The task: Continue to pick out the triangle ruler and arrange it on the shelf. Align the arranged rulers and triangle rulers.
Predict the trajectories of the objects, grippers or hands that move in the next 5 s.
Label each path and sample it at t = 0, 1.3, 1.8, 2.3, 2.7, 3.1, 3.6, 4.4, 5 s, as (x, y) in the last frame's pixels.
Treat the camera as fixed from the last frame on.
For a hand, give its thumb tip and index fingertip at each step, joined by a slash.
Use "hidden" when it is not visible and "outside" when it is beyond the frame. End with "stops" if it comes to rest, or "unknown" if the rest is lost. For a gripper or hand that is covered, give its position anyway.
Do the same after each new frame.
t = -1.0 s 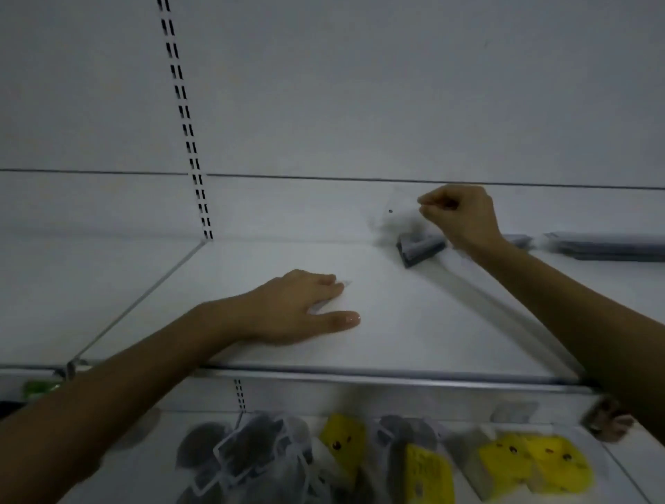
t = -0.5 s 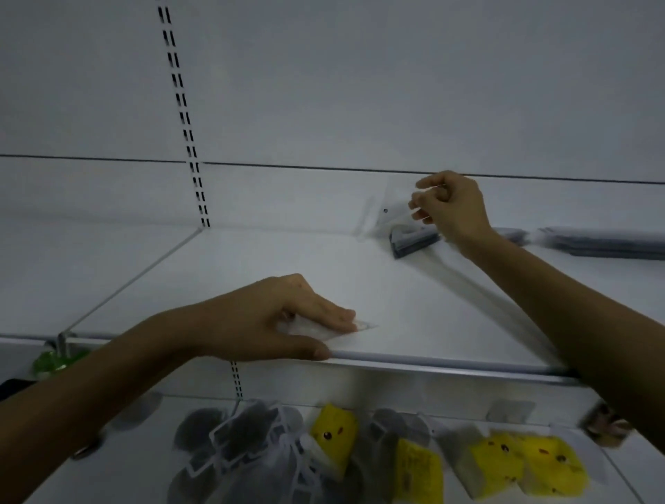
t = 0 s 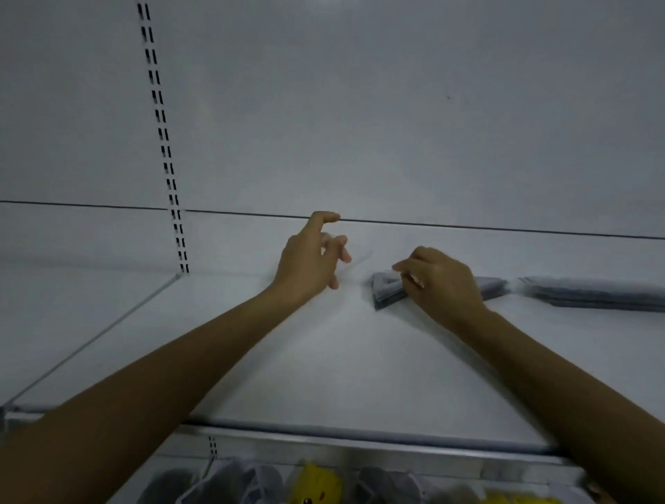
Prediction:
clear triangle ruler: (346, 260) (381, 236) (383, 276) hidden hidden hidden hidden hidden hidden
stack of triangle rulers: (489, 287) (489, 287) (489, 287) (489, 287) (489, 287) (489, 287) (489, 287) (474, 289) (467, 286)
left hand: (343, 236)/(340, 215) (360, 234)/(367, 233) (365, 251)/(367, 259) (387, 265)/(394, 282) (393, 295)/(397, 274) (397, 292)/(400, 279) (372, 279)/(372, 293) (448, 279)/(439, 269) (473, 295)/(462, 282)
right hand: (404, 274)/(396, 267) (404, 237)/(417, 219) (411, 280)/(412, 285) (413, 297)/(405, 298) (409, 293)/(402, 298) (410, 296)/(400, 303) (404, 302)/(391, 307) (506, 289)/(501, 303) (487, 301)/(475, 300)

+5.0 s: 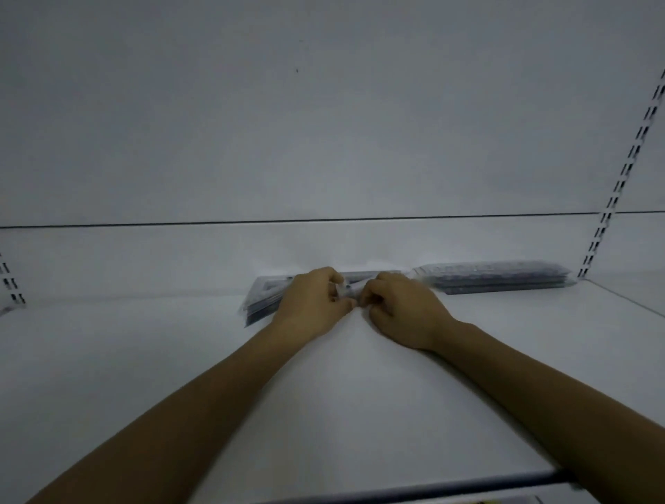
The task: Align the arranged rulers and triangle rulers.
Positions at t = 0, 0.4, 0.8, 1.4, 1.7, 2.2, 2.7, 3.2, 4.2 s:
stack of triangle rulers: (356, 285) (361, 287) (371, 285) (362, 289) stops
left hand: (353, 296)/(346, 282) (351, 298)/(345, 279) (363, 282)/(359, 253) (466, 284)/(458, 286) (472, 279)/(473, 286) (484, 271)/(472, 270) (482, 269)/(463, 277) (479, 272)/(472, 281) (477, 277)/(474, 275)
right hand: (372, 300)/(363, 300) (387, 294)/(385, 298) (417, 290)/(422, 296) (584, 264)/(596, 276) (560, 256)/(566, 277) (584, 251)/(576, 268) (584, 261)/(577, 266) (580, 263)/(573, 274) (546, 266)/(558, 259)

